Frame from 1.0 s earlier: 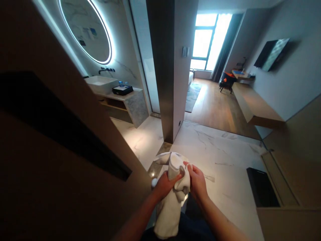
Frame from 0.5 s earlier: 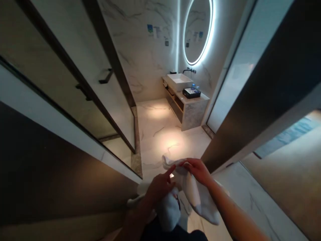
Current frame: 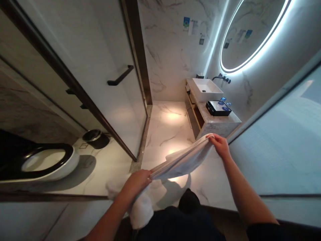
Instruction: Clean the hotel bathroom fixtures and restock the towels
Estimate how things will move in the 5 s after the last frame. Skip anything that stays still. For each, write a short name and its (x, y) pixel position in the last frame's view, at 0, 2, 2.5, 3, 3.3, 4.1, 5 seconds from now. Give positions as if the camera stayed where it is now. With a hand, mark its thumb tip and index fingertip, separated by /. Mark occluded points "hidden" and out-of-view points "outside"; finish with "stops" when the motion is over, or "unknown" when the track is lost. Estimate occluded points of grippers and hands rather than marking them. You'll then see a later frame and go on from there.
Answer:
large white towel: (176, 164) (132, 61) hidden hidden hidden hidden hidden
small white hand towel: (142, 211) (150, 76) (177, 90) (204, 85) (208, 84) (203, 85) (206, 92)
black amenity tray with two blue glasses: (218, 108) (218, 108) (218, 108) (215, 105) (219, 104) (220, 101) (220, 101)
left hand: (149, 180)/(151, 180) (146, 71)/(144, 73) (177, 82)/(175, 87) (204, 80)/(203, 82) (208, 80)/(206, 79) (207, 81)/(210, 84) (207, 85)/(206, 89)
right hand: (210, 136)/(206, 137) (150, 65)/(147, 69) (182, 91)/(181, 93) (209, 103)/(210, 101) (213, 102)/(213, 101) (206, 86)/(207, 88) (208, 93)/(206, 96)

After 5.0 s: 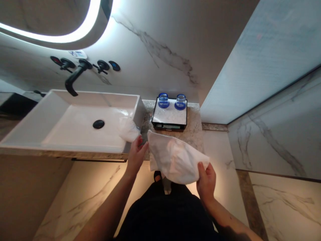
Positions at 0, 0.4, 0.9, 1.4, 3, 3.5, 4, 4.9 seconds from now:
small white hand towel: (177, 159) (181, 181) (184, 139) (174, 148) (177, 149) (196, 151) (193, 152) (192, 153)
left hand: (150, 147)/(149, 145) (181, 172)/(184, 174) (152, 130)/(151, 132) (156, 151)/(156, 157) (162, 147)/(157, 141) (184, 165)/(185, 164) (185, 162)/(186, 167) (188, 164)/(193, 157)
right hand: (199, 164)/(195, 163) (178, 179)/(179, 164) (212, 146)/(214, 142) unknown

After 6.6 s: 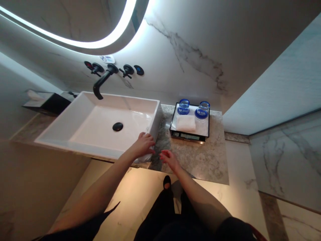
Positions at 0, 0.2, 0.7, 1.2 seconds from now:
small white hand towel: (145, 145) (149, 155) (175, 181) (198, 161)
left hand: (154, 149)/(153, 147) (155, 143)/(152, 149) (169, 164)/(172, 173) (157, 129)/(164, 142)
right hand: (160, 153)/(161, 152) (154, 152)/(154, 152) (179, 183)/(176, 183) (234, 154)/(229, 152)

